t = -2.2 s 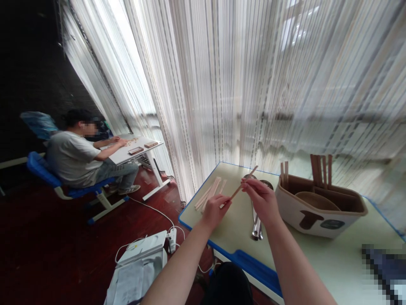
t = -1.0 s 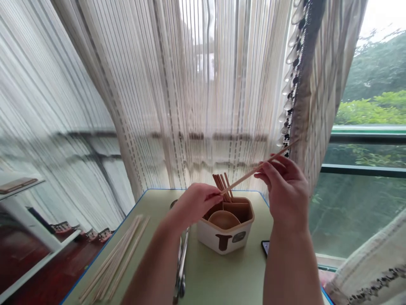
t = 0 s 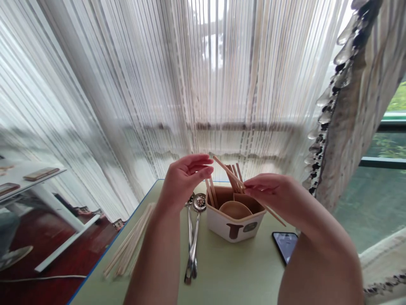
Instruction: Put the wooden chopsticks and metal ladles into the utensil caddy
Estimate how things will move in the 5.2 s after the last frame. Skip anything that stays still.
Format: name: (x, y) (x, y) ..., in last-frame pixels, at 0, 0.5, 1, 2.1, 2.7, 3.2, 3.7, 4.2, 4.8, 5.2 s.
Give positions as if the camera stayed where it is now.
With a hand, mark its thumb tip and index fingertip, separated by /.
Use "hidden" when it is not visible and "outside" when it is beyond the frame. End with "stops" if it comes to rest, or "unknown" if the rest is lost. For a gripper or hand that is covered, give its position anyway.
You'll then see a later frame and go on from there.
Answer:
wooden chopstick: (246, 187) (247, 184) (260, 159) (254, 161) (248, 166) (246, 169) (245, 170) (246, 176) (245, 181) (245, 181)
left hand: (213, 170)/(210, 157) (238, 174)/(236, 166) (265, 149)/(262, 143) (258, 158)/(254, 151) (250, 158)/(247, 151) (248, 158)/(246, 152) (246, 158)/(245, 153) (244, 160)/(245, 157) (243, 160)/(244, 158) (243, 163)/(246, 162)
right hand: (246, 191)/(242, 188) (251, 190)/(244, 185) (266, 167)/(261, 160) (256, 172)/(255, 167) (251, 173)/(248, 170) (251, 179)/(247, 177) (249, 174)/(245, 172) (249, 175)/(245, 176) (246, 176)/(243, 176) (246, 180)/(243, 181)

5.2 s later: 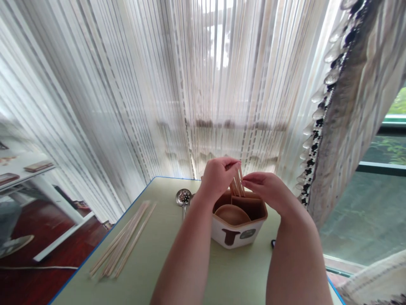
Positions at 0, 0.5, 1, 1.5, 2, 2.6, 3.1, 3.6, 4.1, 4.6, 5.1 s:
wooden chopstick: hidden hidden (120, 246) (120, 246) (138, 240) (143, 252) (126, 264) (123, 250) (182, 190) (200, 174) (200, 175)
left hand: (240, 164)/(244, 163) (202, 164)/(202, 154) (110, 214)/(112, 208) (102, 233)/(109, 225) (113, 235)/(121, 225) (119, 234)/(125, 223) (116, 233)/(121, 223) (109, 228)/(114, 221) (179, 180)/(181, 173) (199, 167)/(198, 164) (199, 166)/(199, 163)
right hand: (243, 182)/(240, 183) (247, 176)/(246, 171) (118, 251)/(115, 249) (127, 268)/(121, 262) (137, 258)/(142, 254) (148, 252)/(149, 252) (135, 259)/(132, 262) (135, 254)/(136, 258) (189, 202)/(188, 210) (205, 186)/(204, 186) (204, 184)/(202, 185)

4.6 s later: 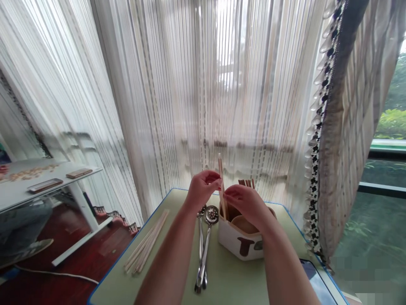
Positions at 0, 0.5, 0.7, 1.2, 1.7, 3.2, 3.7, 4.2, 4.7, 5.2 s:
wooden chopstick: (223, 186) (222, 187) (226, 185) (221, 200) (221, 200) hidden hidden hidden hidden hidden
wooden chopstick: hidden hidden hidden hidden hidden hidden hidden (147, 243) (155, 242) (166, 248)
wooden chopstick: hidden hidden hidden hidden hidden hidden hidden hidden (152, 242) (163, 241)
left hand: (222, 181)/(220, 178) (222, 180)/(221, 178) (223, 181)/(221, 177) (219, 181)/(217, 180) (220, 186)/(218, 185) (179, 197)/(178, 196) (118, 248)/(122, 238) (131, 246)/(135, 239) (140, 249)/(145, 248) (136, 244)/(141, 244)
right hand: (226, 197)/(224, 197) (225, 195)/(223, 196) (228, 192)/(225, 193) (225, 209)/(223, 212) (223, 207)/(222, 210) (208, 210)/(212, 215) (148, 261)/(147, 258) (148, 259)/(146, 251) (148, 260)/(152, 261) (167, 261)/(165, 260)

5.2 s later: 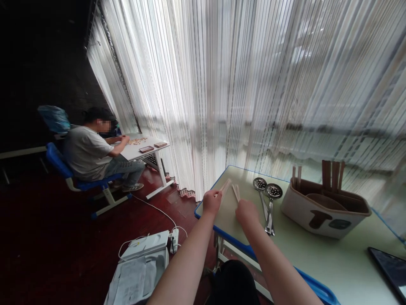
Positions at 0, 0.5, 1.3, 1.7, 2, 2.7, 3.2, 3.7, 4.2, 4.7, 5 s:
wooden chopstick: (240, 200) (238, 201) (294, 179) (311, 165) (309, 170) (300, 172) (302, 178) (298, 177) (299, 177) hidden hidden
wooden chopstick: (236, 196) hidden hidden (248, 186) (248, 186) (248, 186) (248, 186) (248, 186) (248, 186) (248, 186) (242, 203)
left hand: (220, 191)/(221, 193) (226, 185)/(226, 183) (299, 165)/(294, 163) (316, 153)/(312, 152) (313, 158)/(310, 157) (307, 156)/(302, 158) (309, 159)/(302, 160) (305, 163)/(302, 161) (301, 162)/(301, 160) (247, 166)/(243, 165) (235, 184)/(234, 184)
right hand: (242, 208)/(239, 208) (245, 214)/(241, 213) (294, 194)/(288, 195) (315, 175)/(307, 174) (313, 175)/(306, 175) (301, 179)/(301, 183) (304, 180)/(303, 183) (304, 182)/(302, 185) (305, 182)/(304, 185) (270, 181)/(264, 178) (246, 207)/(243, 204)

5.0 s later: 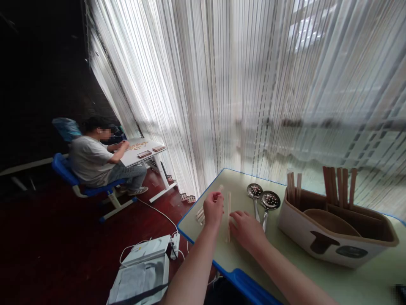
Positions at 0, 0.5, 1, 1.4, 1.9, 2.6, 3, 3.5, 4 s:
wooden chopstick: (229, 216) (238, 213) (240, 219) (232, 219) (234, 215) (299, 191) (324, 182) (330, 186) (327, 192)
left hand: (220, 193)/(221, 193) (224, 204)/(223, 200) (227, 202)/(223, 199) (226, 200)/(224, 198) (228, 199)/(228, 196) (300, 178)/(295, 172) (334, 169)/(325, 163) (344, 183)/(334, 178) (345, 182)/(339, 178)
right hand: (231, 222)/(229, 218) (238, 224)/(238, 222) (242, 221)/(241, 223) (236, 221)/(233, 224) (238, 220)/(236, 223) (308, 206)/(301, 203) (337, 208)/(330, 201) (338, 207)/(332, 200) (332, 208)/(326, 203)

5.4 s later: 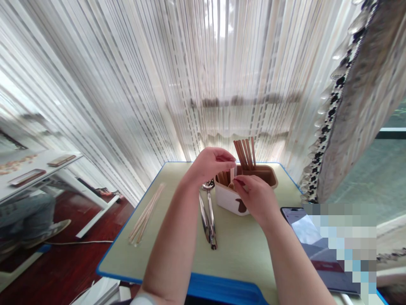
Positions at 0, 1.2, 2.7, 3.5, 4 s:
wooden chopstick: (233, 176) (225, 171) (221, 183) stops
wooden chopstick: hidden hidden (141, 221) (157, 214) (129, 229)
left hand: (236, 165)/(237, 161) (226, 168)/(222, 160) (129, 218)/(133, 212) (125, 218)/(129, 211) (123, 219)/(129, 213)
right hand: (236, 181)/(234, 179) (234, 186)/(231, 184) (135, 239)/(143, 231) (160, 223)/(162, 216) (139, 240)/(137, 237)

